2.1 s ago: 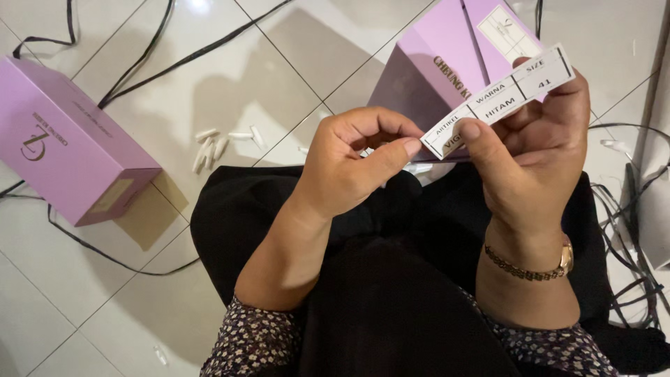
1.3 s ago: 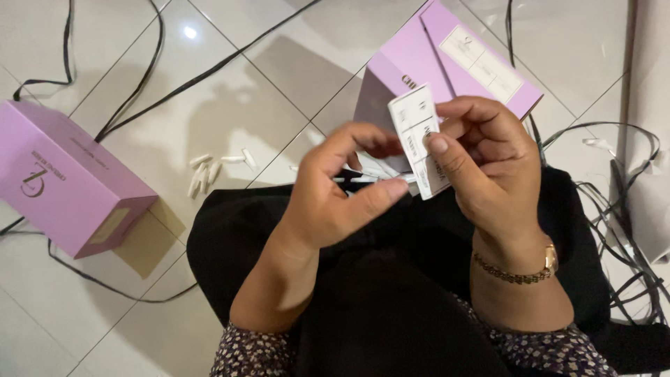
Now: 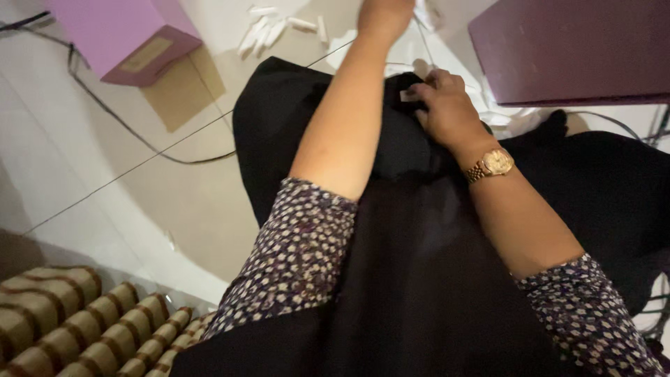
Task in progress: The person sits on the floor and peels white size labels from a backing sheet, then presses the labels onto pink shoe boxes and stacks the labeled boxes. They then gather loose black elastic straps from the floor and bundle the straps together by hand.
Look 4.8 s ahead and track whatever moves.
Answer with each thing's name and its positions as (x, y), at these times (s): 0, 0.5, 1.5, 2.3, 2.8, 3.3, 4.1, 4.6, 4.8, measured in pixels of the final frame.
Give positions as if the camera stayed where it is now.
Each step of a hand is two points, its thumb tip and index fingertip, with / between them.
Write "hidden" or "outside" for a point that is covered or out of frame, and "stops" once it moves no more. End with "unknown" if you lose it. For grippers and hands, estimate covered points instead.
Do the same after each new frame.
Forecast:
white size label: (410, 95) (447, 101) (515, 110) (511, 96) (508, 87) (548, 95) (498, 98) (542, 102) (541, 103)
white size label: hidden hidden (393, 15) (396, 42) (415, 41) stops
right hand: (419, 114)/(412, 87) (479, 144)/(464, 125) (492, 126)/(536, 113) (527, 97)/(553, 96) (525, 113)/(556, 86) (560, 101)/(580, 111) (515, 105)/(517, 93) (565, 90)/(573, 83) (565, 91)/(572, 84)

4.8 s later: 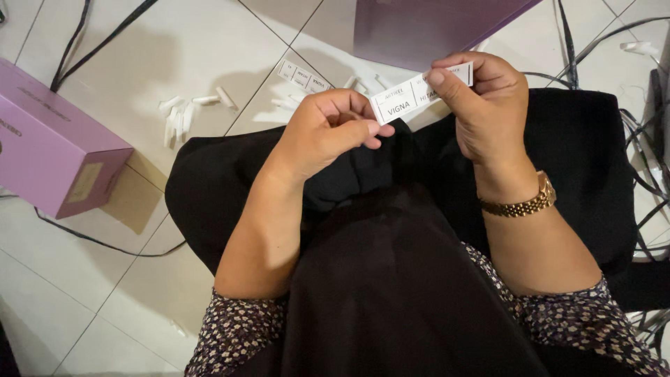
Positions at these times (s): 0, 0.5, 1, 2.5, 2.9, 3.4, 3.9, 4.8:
white size label: (422, 92) (408, 85) (388, 97) (440, 77) (508, 48) (473, 51) (425, 56) (459, 2)
left hand: (371, 123)/(378, 121) (372, 113)/(378, 114) (370, 113)/(377, 115) (362, 109)/(358, 109) (317, 98)/(299, 85) (353, 94)/(337, 84) (385, 81)/(392, 78) (399, 9)/outside
right hand: (436, 76)/(440, 67) (405, 111)/(411, 88) (395, 121)/(385, 108) (485, 64)/(480, 74) (559, 50)/(546, 54) (505, 51)/(498, 54) (401, 112)/(404, 100) (504, 1)/(528, 7)

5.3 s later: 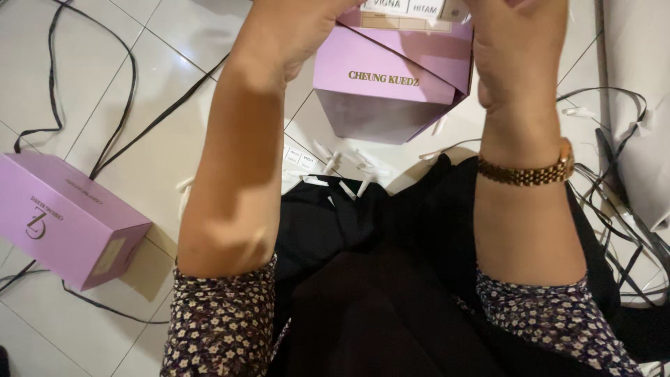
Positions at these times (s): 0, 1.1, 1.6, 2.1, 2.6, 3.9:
white size label: (412, 7) (401, 126) (400, 133) (398, 132) (396, 129) (392, 120)
pink shoe box: (389, 68) (393, 144) (394, 144) (394, 143) (392, 143) (387, 143)
left hand: outside (360, 129)/(336, 110) (366, 138)/(340, 130) (362, 136)/(339, 127) (361, 135)/(339, 123) (352, 128)/(334, 85)
right hand: outside/(475, 5) (443, 110)/(487, 95) (435, 115)/(488, 110) (434, 113)/(487, 112) (428, 114)/(482, 110) (430, 101)/(442, 76)

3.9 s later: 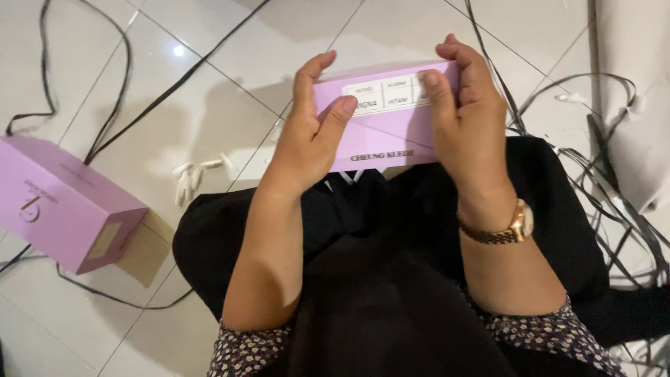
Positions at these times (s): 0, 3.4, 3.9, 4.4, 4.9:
white size label: (278, 135) (278, 135) (286, 131) (319, 125) (351, 123)
pink shoe box: (61, 202) (61, 202) (78, 200) (201, 134) (274, 111)
left hand: (351, 101)/(333, 60) (182, 96)/(112, 96) (116, 193)/(36, 217) (251, 134)/(176, 111) (320, 138)/(255, 104)
right hand: (427, 74)/(439, 50) (389, 137)/(390, 107) (323, 152)/(318, 138) (324, 138)/(331, 116) (350, 139)/(363, 114)

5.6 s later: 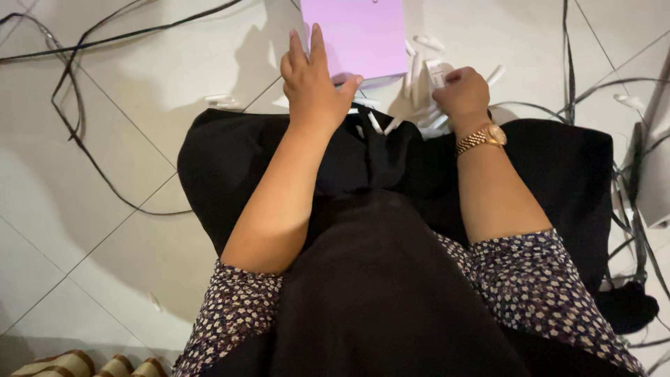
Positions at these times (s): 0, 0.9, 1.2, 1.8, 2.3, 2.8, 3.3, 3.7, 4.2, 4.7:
white size label: (439, 79) (439, 80) (443, 81) (450, 78) (452, 76) (447, 61) (429, 68) (411, 90) (409, 89) (412, 94)
left hand: (358, 82)/(314, 26) (400, 83)/(401, 68) (398, 82)/(403, 79) (395, 86)/(402, 83) (399, 91)/(405, 93) (401, 88)/(408, 87) (398, 84)/(403, 83) (405, 90)/(408, 89) (402, 90)/(405, 89) (400, 94)/(403, 94)
right hand: (435, 88)/(448, 74) (422, 78)/(429, 72) (420, 79)/(434, 68) (412, 82)/(415, 77) (418, 84)/(417, 79) (421, 80)/(419, 73) (414, 76)/(450, 45) (418, 86)/(420, 84) (413, 92)/(417, 86) (425, 86)/(419, 89)

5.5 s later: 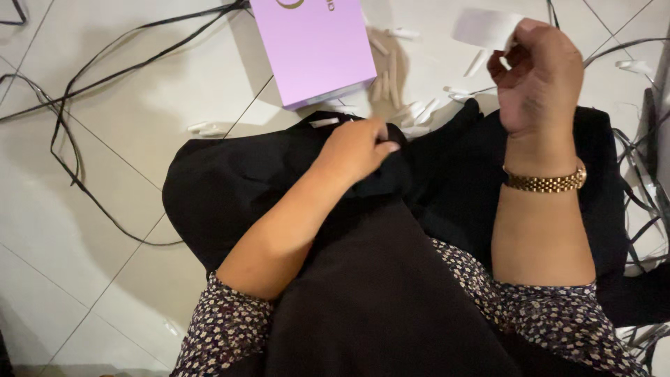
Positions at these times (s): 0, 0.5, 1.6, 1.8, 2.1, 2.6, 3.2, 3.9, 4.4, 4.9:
white size label: (489, 29) (385, 77) (335, 91) (346, 80) (347, 50) (303, 7) (329, 36) (356, 101) (355, 101) (349, 96)
pink shoe box: (314, 47) (314, 47) (314, 47) (312, 29) (292, 2) (307, 93) (315, 76) (322, 116) (311, 116) (312, 115)
left hand: (393, 151)/(381, 142) (373, 98)/(385, 75) (305, 101)/(296, 102) (319, 86)/(314, 88) (312, 72)/(310, 67) (246, 79)/(261, 42) (260, 51)/(269, 51) (300, 116)/(286, 127) (299, 125)/(290, 130) (299, 126)/(287, 126)
right hand: (531, 33)/(523, 39) (390, 87)/(390, 75) (370, 85)/(372, 80) (383, 89)/(376, 67) (390, 66)/(385, 26) outside (399, 5)/(401, 12) (416, 63)/(430, 89) (408, 59)/(425, 84) (400, 58)/(419, 77)

